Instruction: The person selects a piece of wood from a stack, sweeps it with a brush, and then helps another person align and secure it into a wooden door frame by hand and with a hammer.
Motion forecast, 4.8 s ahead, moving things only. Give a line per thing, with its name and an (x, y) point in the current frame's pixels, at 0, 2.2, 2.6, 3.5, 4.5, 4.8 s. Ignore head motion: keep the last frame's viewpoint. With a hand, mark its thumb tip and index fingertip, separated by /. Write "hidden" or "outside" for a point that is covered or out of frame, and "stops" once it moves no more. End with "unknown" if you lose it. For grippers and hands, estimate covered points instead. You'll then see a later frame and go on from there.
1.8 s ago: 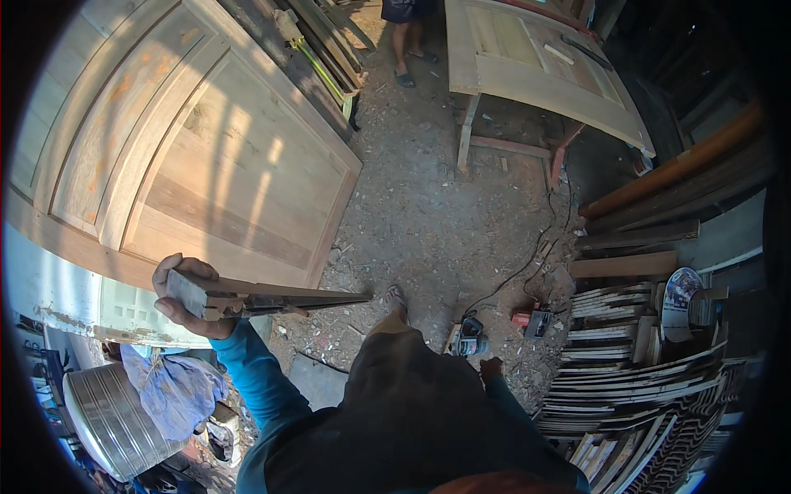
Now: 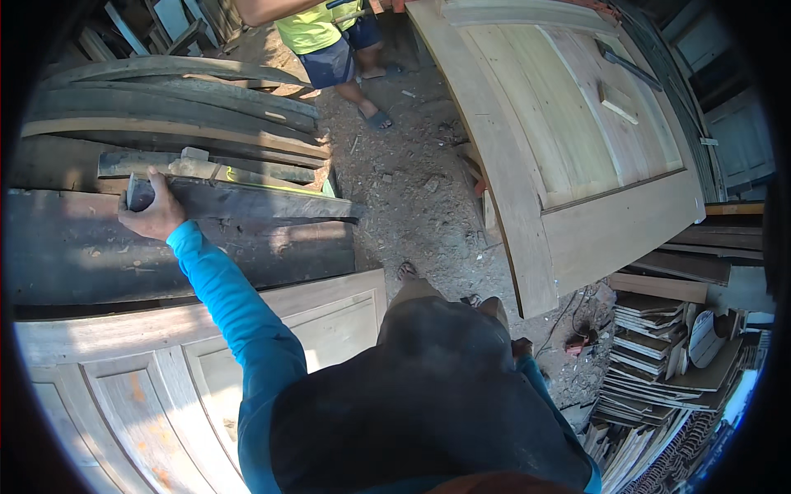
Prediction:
long dark wooden plank: (235, 201) (235, 172) stops
left hand: (154, 166)/(129, 193) (558, 358)/(573, 359) (556, 339)/(570, 335) (527, 302)/(524, 296) (468, 174)/(468, 178) (428, 157)/(430, 162)
right hand: (513, 346)/(516, 348) (560, 390)/(564, 363) (566, 379)/(563, 345) (557, 364)/(543, 348) (498, 209)/(492, 219) (514, 174)/(509, 185)

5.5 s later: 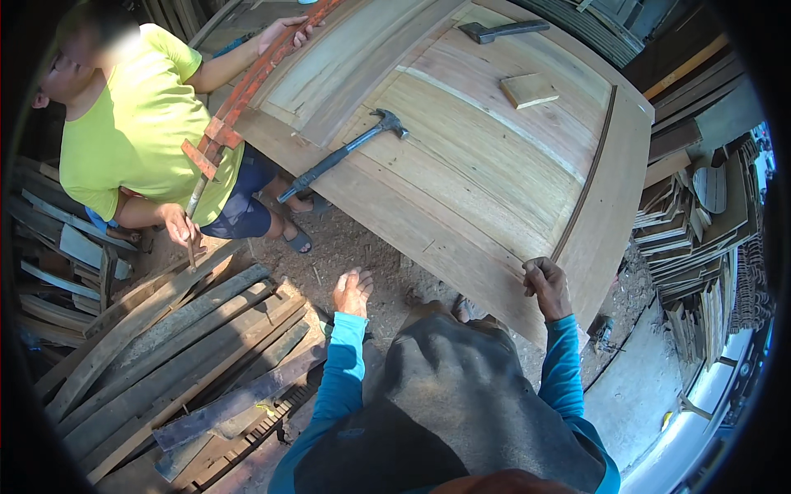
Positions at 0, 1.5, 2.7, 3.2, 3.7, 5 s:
left hand: (353, 272)/(357, 269) (316, 384)/(322, 380) (295, 300)/(300, 296) (286, 292)/(293, 292) (249, 296)/(256, 295) (211, 86)/(210, 81)
right hand: (530, 264)/(525, 271) (451, 376)/(456, 371) (477, 364)/(486, 362) (434, 343)/(443, 346) (381, 297)/(391, 300) (283, 244)/(286, 252)

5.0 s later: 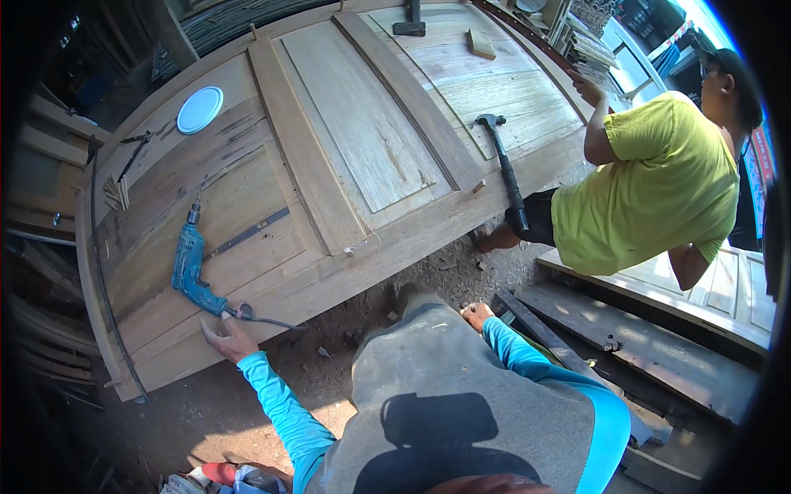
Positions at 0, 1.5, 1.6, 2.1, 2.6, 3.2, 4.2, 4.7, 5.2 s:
claw hammer with blue-black handle: (507, 170) (507, 170) (502, 160) (503, 155) (468, 241) (401, 258) (503, 209) (456, 188) (385, 169)
left hand: (222, 317)/(205, 319) (221, 303)/(200, 311) (221, 303)/(200, 310) (329, 283)/(304, 262) (353, 256)/(346, 247) (353, 254)/(345, 243) (335, 305)/(314, 268) (340, 311)/(313, 275) (318, 412)/(308, 410)
right hand: (461, 310)/(464, 313) (470, 247)/(473, 240) (497, 205)/(503, 193) (505, 180)/(512, 173) (453, 284)/(458, 281) (409, 301)/(418, 284) (507, 243)/(514, 230) (463, 225)/(470, 206) (402, 189)/(403, 172)

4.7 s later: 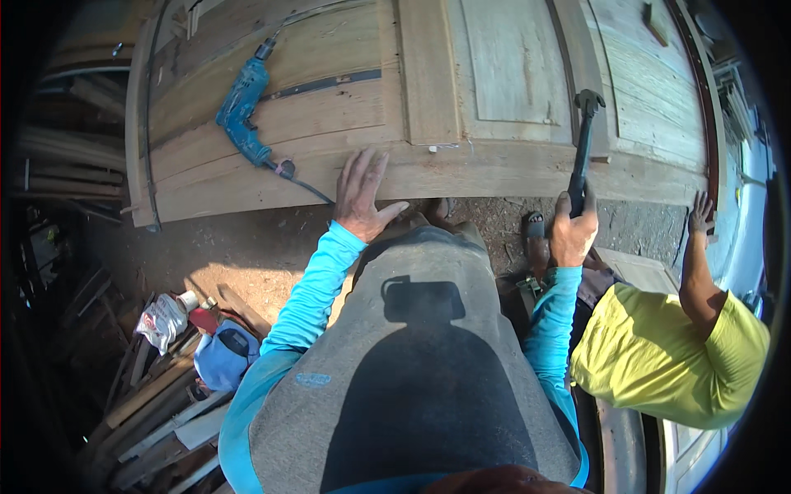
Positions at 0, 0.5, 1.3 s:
claw hammer with blue-black handle: (582, 151) (524, 86) (402, 119)
left hand: (397, 205)/(387, 156) (320, 287)/(312, 280) (222, 268)/(219, 263)
right hand: (569, 194)/(586, 179) (541, 123)/(546, 103) (266, 166)/(265, 140)

